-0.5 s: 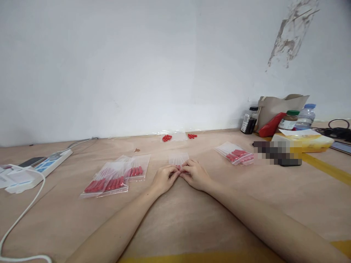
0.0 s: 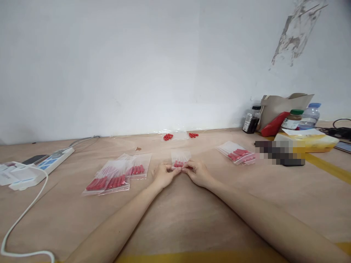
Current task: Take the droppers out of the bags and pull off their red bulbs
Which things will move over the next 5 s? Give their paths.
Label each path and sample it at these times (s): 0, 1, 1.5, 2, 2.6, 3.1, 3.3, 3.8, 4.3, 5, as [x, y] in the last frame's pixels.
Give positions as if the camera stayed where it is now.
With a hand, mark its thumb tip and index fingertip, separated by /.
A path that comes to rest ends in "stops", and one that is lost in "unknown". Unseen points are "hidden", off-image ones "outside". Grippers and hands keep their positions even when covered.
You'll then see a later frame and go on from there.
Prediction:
clear zip bag: [180, 160] [179, 170] [181, 175] stops
bunch of red-bulb droppers: hidden hidden hidden hidden hidden hidden [186, 172] [191, 172] [194, 166] [197, 167]
left hand: [180, 168]/[177, 173] [177, 171]/[174, 164] [181, 184]/[185, 167] [181, 182]/[184, 166] [180, 178]/[180, 165] [180, 178]/[181, 166] [180, 177]/[182, 167] [179, 174]/[182, 170] stops
right hand: [184, 169]/[182, 171] [193, 170]/[188, 175] [190, 171]/[189, 173] [190, 182]/[188, 172] [188, 175]/[185, 171] [187, 175]/[187, 171] [188, 175]/[189, 172] [190, 182]/[190, 176] [194, 172]/[192, 165] [198, 170]/[199, 166]

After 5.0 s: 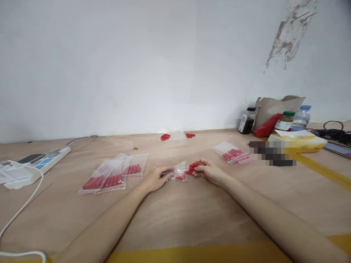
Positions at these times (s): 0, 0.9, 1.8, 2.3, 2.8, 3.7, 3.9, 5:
bunch of red-bulb droppers: [192, 167] [206, 158] [206, 159] [206, 160] stops
red-bulb dropper: [188, 172] [188, 172] [188, 172] [188, 172] [188, 168] [203, 159] stops
bunch of red-bulb droppers: [179, 178] [179, 178] [179, 178] [179, 178] [179, 178] [184, 176] [184, 176] [201, 158]
left hand: [173, 173]/[176, 168] [171, 172]/[173, 162] [172, 172]/[174, 165] [172, 172]/[174, 166] [171, 175]/[175, 167] [172, 180]/[177, 167] stops
right hand: [193, 169]/[194, 165] [205, 163]/[204, 161] [204, 165]/[204, 164] [203, 163]/[205, 163] [190, 171]/[187, 168] [185, 183]/[184, 176] [186, 181]/[185, 178] [205, 160]/[197, 156]

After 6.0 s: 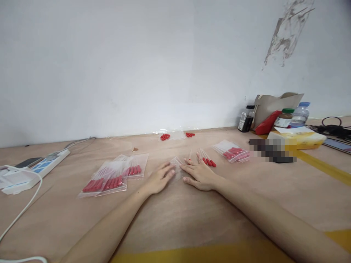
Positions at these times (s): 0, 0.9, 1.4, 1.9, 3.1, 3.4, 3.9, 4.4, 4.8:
clear zip bag: [176, 168] [143, 163] [140, 164] stops
clear zip bag: [230, 151] [233, 152] [232, 150] [184, 151] [176, 162] [175, 163] [175, 165] [175, 166] [176, 170]
left hand: [173, 173]/[175, 166] [145, 156]/[143, 152] [171, 171]/[173, 166] [162, 163]/[156, 151] [180, 173]/[182, 175] [180, 175]/[180, 177] [181, 181]/[185, 177] [179, 181]/[183, 181] [173, 172]/[177, 170]
right hand: [184, 179]/[179, 167] [223, 155]/[219, 149] [229, 148]/[228, 148] [182, 151]/[180, 149] [187, 173]/[185, 174] [186, 174]/[184, 176] [187, 183]/[186, 184] [185, 179]/[181, 181] [185, 182]/[182, 182]

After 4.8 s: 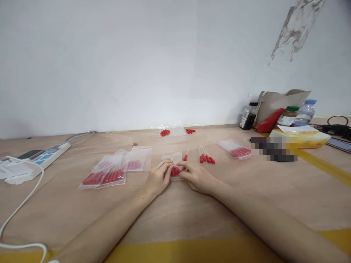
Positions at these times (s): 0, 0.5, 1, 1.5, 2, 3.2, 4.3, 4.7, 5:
clear zip bag: [173, 165] [179, 177] [176, 174] stops
bunch of red-bulb droppers: hidden hidden [180, 173] [182, 174] [192, 167] [195, 154] stops
left hand: [171, 168]/[175, 166] [176, 184]/[181, 170] [175, 178]/[175, 168] [177, 180]/[176, 170] [175, 182]/[176, 169] [179, 160]/[181, 156] [171, 175]/[176, 167] [171, 177]/[175, 165] unknown
right hand: [183, 177]/[180, 178] [190, 171]/[187, 173] [184, 182]/[179, 171] [187, 180]/[185, 177] [194, 170]/[193, 166] [196, 158]/[193, 156] [186, 174]/[185, 171] [182, 177]/[187, 172] [184, 181]/[188, 173]

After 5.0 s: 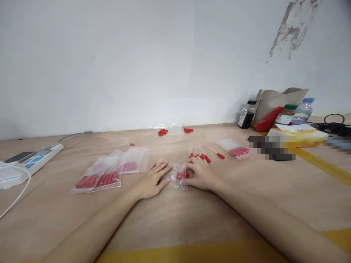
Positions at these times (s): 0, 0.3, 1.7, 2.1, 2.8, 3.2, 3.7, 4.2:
clear zip bag: [175, 176] [176, 176] [166, 176] stops
bunch of red-bulb droppers: [182, 175] [189, 175] [192, 159] [192, 158] [191, 159] [191, 159] [191, 159] hidden
red-bulb dropper: [218, 153] [218, 153] [218, 153] [218, 153] [217, 151] [209, 152] [210, 154] [212, 157]
right hand: [182, 182]/[186, 174] [189, 179]/[191, 174] [196, 154]/[193, 155] [191, 157]/[191, 158] [217, 150]/[216, 148] [213, 151]/[213, 148] [199, 151]/[198, 151] [181, 167]/[183, 164]

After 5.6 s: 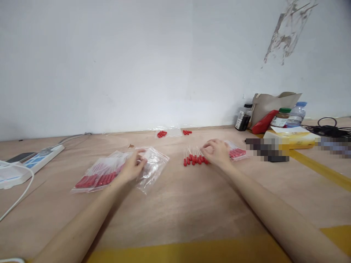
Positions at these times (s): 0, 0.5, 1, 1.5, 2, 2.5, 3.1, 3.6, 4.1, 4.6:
clear zip bag: [150, 169] [135, 162] [135, 160] [132, 163] stops
clear zip bag: [153, 165] [139, 159] stops
clear zip bag: [234, 150] [230, 150] [227, 140] [170, 168] [166, 164] [167, 164] [167, 165] [168, 164] [170, 170] [178, 181]
left hand: [147, 160]/[145, 154] [131, 155]/[131, 153] [151, 162]/[148, 157] [173, 185]/[173, 170] [171, 175]/[174, 176] [173, 175]/[176, 177] [173, 176]/[173, 177] [174, 174]/[176, 177] [168, 171]/[170, 167] [175, 192]/[179, 173]
right hand: [203, 149]/[205, 149] [234, 149]/[243, 151] [228, 134]/[232, 136] [176, 165]/[176, 160] [181, 176]/[180, 174] [179, 173]/[180, 173] [178, 174]/[177, 176] [177, 174]/[176, 175] [185, 182]/[182, 185] [188, 174]/[192, 177]

